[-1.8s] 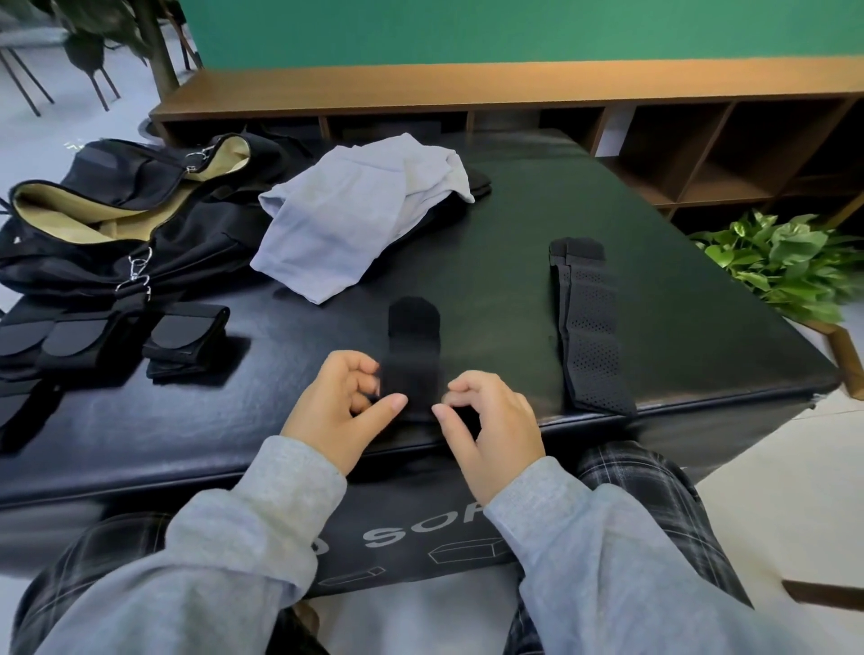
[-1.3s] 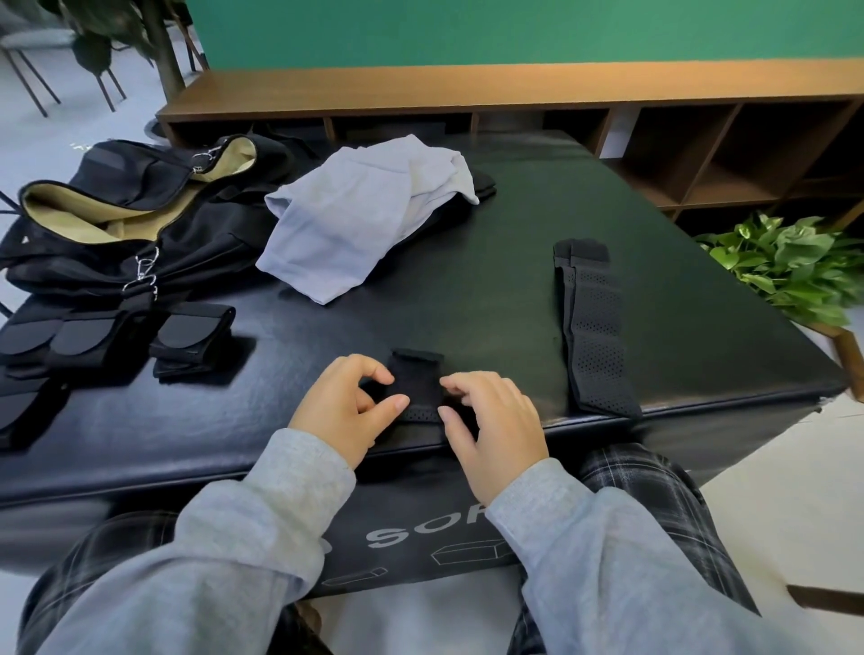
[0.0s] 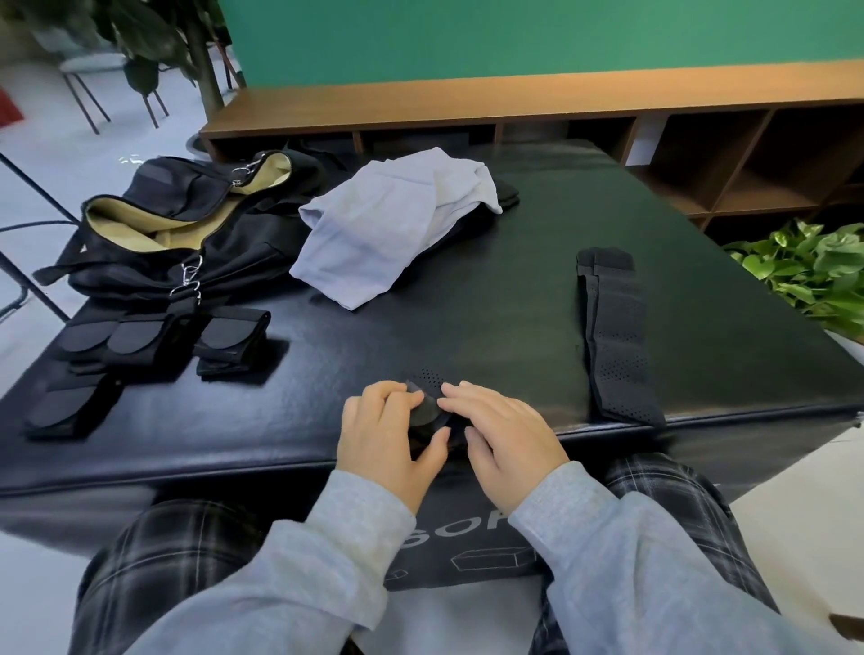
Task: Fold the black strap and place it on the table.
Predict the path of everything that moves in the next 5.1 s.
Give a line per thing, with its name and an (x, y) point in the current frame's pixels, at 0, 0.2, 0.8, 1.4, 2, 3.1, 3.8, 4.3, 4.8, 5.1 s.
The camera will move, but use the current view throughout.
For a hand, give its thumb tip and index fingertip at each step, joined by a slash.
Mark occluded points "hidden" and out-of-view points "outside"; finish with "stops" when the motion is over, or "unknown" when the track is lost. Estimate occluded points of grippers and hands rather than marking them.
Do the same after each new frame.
black strap: (427, 405) (403, 405) (199, 403) (133, 397) (129, 412) stops
black strap: (618, 338) (618, 338) (618, 338) (618, 338) (618, 338) (608, 321) (604, 321) (537, 335) (525, 335) (515, 338)
left hand: (446, 432)/(416, 405) (414, 433)/(391, 407) (212, 423)/(186, 417) (161, 425)/(151, 427) (382, 414)/(386, 403) (474, 407)/(488, 389) (474, 408)/(489, 393) (490, 419)/(493, 361) (482, 412)/(502, 406) (462, 393)/(488, 377)
right hand: (470, 426)/(437, 403) (441, 431)/(420, 389) (313, 461)/(319, 383) (308, 456)/(321, 384) (525, 368)/(497, 359) (590, 391)/(607, 352) (640, 372)/(613, 348) (530, 417)/(500, 392) (564, 386)/(540, 357) (566, 383)/(569, 343)

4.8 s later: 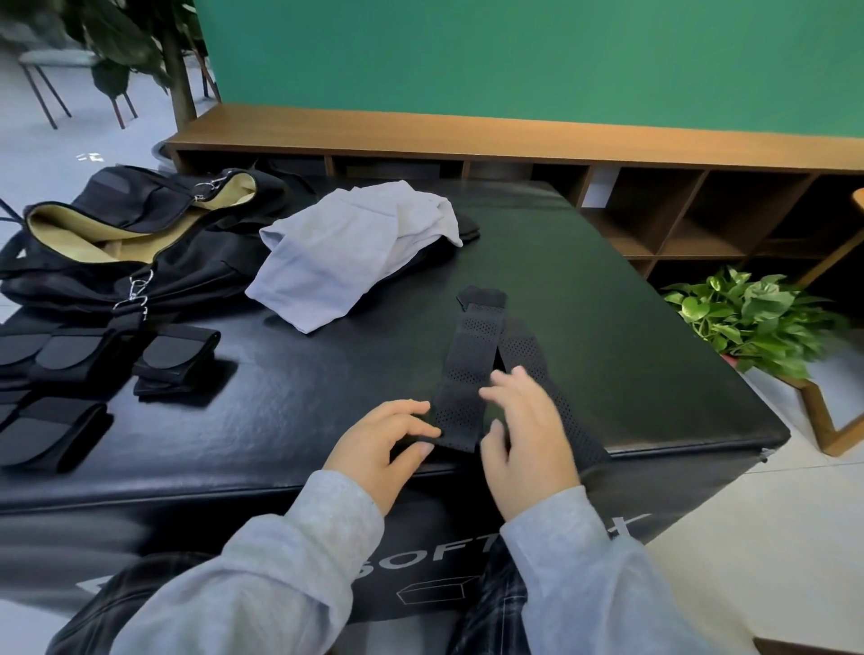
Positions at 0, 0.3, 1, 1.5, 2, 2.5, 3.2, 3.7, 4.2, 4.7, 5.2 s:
black strap: (470, 367) (459, 370) (389, 376) (398, 376) (395, 375) (408, 378) (407, 380) (407, 378) (425, 395) (423, 403) (419, 404)
left hand: (427, 441)/(445, 435) (408, 421)/(432, 407) (350, 445)/(358, 430) (387, 450)/(389, 423) (385, 428)/(369, 430) (393, 438)/(398, 393) (405, 447)/(405, 390) (400, 439)/(406, 395) (391, 443)/(375, 438) (404, 454)/(412, 414) (393, 445)/(395, 419)
right hand: (504, 418)/(484, 388) (509, 414)/(514, 375) (511, 412)/(525, 372) (414, 461)/(413, 430) (423, 458)/(417, 420) (412, 470)/(415, 448) (414, 459)/(414, 420) (432, 437)/(424, 431) (438, 426)/(443, 433) (415, 460)/(434, 417) (431, 445)/(426, 429)

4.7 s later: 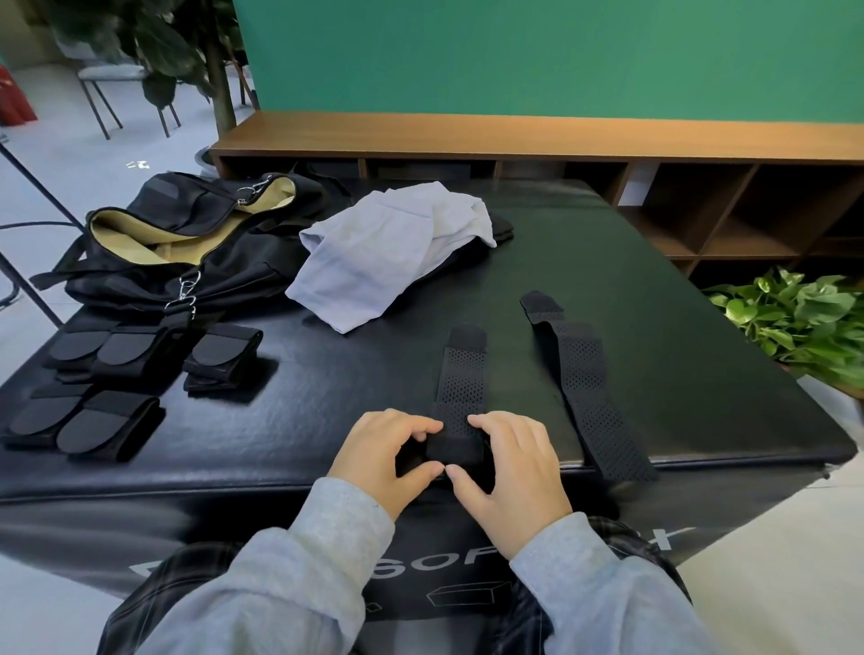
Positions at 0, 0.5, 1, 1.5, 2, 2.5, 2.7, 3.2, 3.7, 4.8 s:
black strap: (460, 405) (456, 407) (463, 411) (458, 409) (456, 412) (456, 422) (455, 421) (432, 429) (426, 434) (215, 430)
left hand: (441, 456)/(448, 416) (429, 447)/(433, 421) (436, 450)/(438, 437) (453, 455)/(442, 408) (448, 439)/(430, 395) (436, 449)/(430, 401) (436, 451)/(431, 403) (440, 448)/(433, 404) (439, 450)/(428, 397) (251, 458)/(213, 452)
right hand: (452, 463)/(470, 420) (468, 448)/(462, 432) (471, 445)/(479, 430) (474, 446)/(467, 433) (487, 439)/(476, 431) (490, 439)/(496, 394) (480, 443)/(472, 411) (459, 464)/(445, 431) (446, 473)/(433, 435) (390, 542)/(398, 443)

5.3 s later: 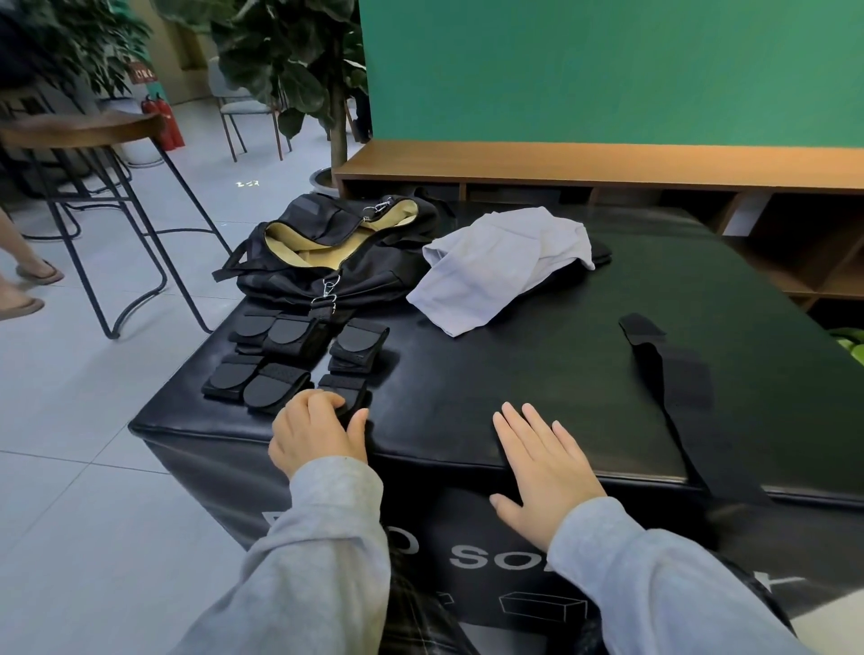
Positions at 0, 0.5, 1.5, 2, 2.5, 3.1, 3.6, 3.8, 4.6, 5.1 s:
black strap: (691, 405) (691, 405) (585, 393) (560, 389) (565, 394) stops
left hand: (357, 412)/(332, 403) (469, 455)/(454, 425) (550, 452)/(565, 407) (536, 450)/(557, 418) (538, 448)/(546, 410) (532, 448)/(548, 406) (537, 445)/(555, 418) (546, 450)/(560, 411) (530, 434)/(523, 430) (531, 440)/(553, 416)
right hand: (493, 521)/(506, 438) (537, 445)/(526, 413) (556, 473)/(565, 441) (560, 466)/(552, 439) (566, 454)/(568, 427) (561, 474)/(568, 426) (542, 471)/(559, 433) (560, 434)/(557, 436) (572, 446)/(578, 420) (567, 443)/(575, 387)

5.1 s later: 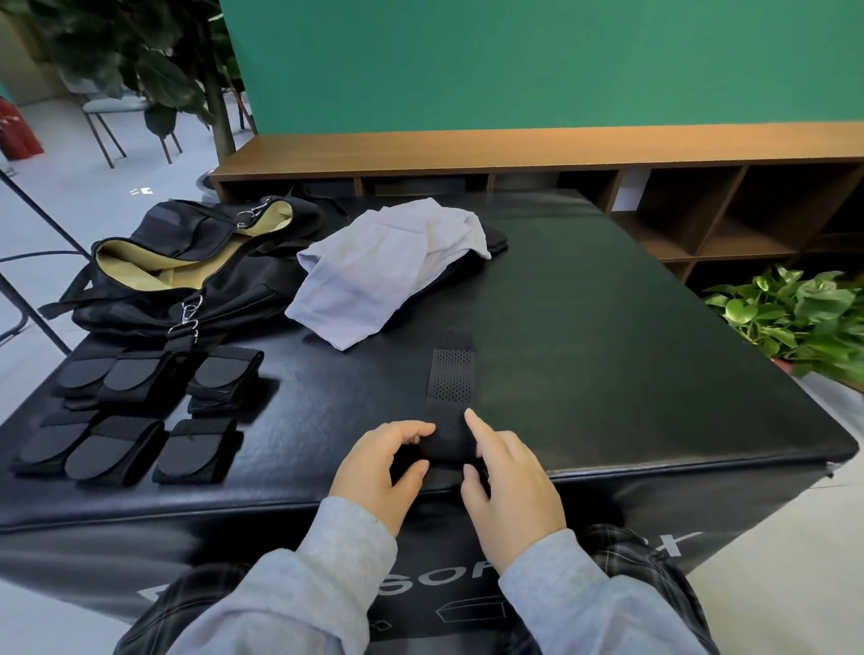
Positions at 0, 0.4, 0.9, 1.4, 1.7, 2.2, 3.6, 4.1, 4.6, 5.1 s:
black strap: (450, 405) (443, 407) (450, 411) (453, 413) (453, 413) (451, 416) (442, 431) (421, 449) (430, 443) (397, 456)
left hand: (425, 457)/(441, 429) (420, 456)/(437, 435) (425, 448)/(437, 437) (424, 454)/(414, 452) (433, 456)/(432, 438) (431, 454)/(437, 424) (445, 465)/(417, 412) (443, 468)/(414, 399) (435, 470)/(430, 428) (413, 458)/(397, 413)
right hand: (462, 454)/(464, 392) (452, 478)/(451, 448) (469, 440)/(469, 428) (469, 448)/(489, 442) (470, 444)/(487, 438) (463, 445)/(473, 406) (468, 443)/(469, 412) (453, 452)/(432, 434) (448, 481)/(406, 464) (413, 389)/(394, 356)

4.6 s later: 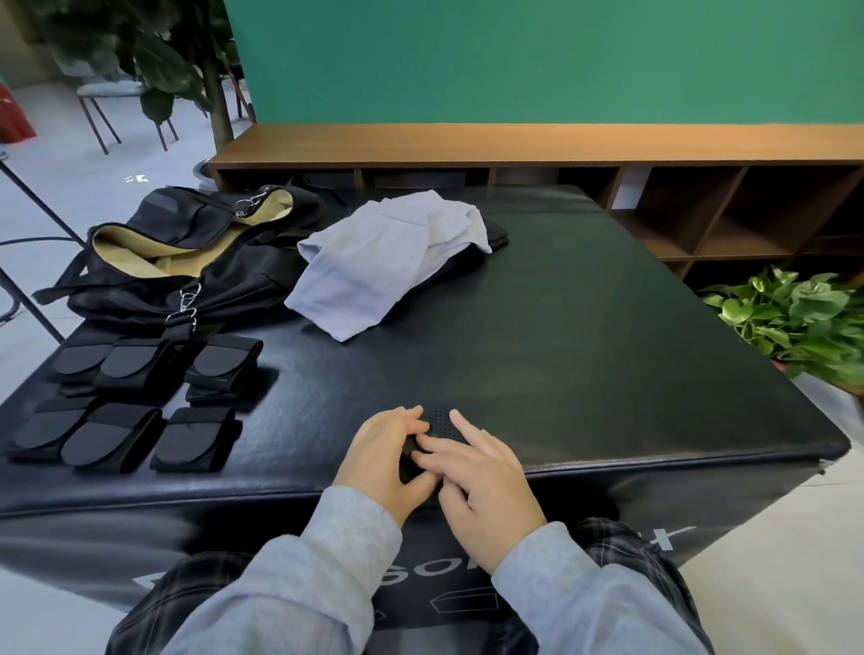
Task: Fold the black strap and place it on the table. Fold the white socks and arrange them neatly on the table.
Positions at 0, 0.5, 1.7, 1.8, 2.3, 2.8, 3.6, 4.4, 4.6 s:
black strap: (429, 435) (397, 447) (188, 414) (193, 414) (206, 413) (189, 409) stops
white sock: (367, 271) (367, 271) (367, 271) (367, 271) (367, 271) (367, 271) (377, 265) (426, 305) (426, 312)
left hand: (433, 462)/(430, 420) (412, 449)/(397, 405) (212, 404)/(185, 393) (218, 408)/(186, 393) (232, 423)/(191, 384) (376, 389)/(341, 342) (373, 291)/(307, 239) (395, 390)/(426, 350) (404, 415)/(422, 371)
right hand: (448, 472)/(405, 455) (415, 379)/(396, 347) (306, 510)/(305, 423) (307, 507)/(312, 430) (319, 524)/(333, 463) (383, 407)/(400, 355) (454, 350)/(455, 313) (444, 352)/(440, 300) (445, 371)/(434, 340)

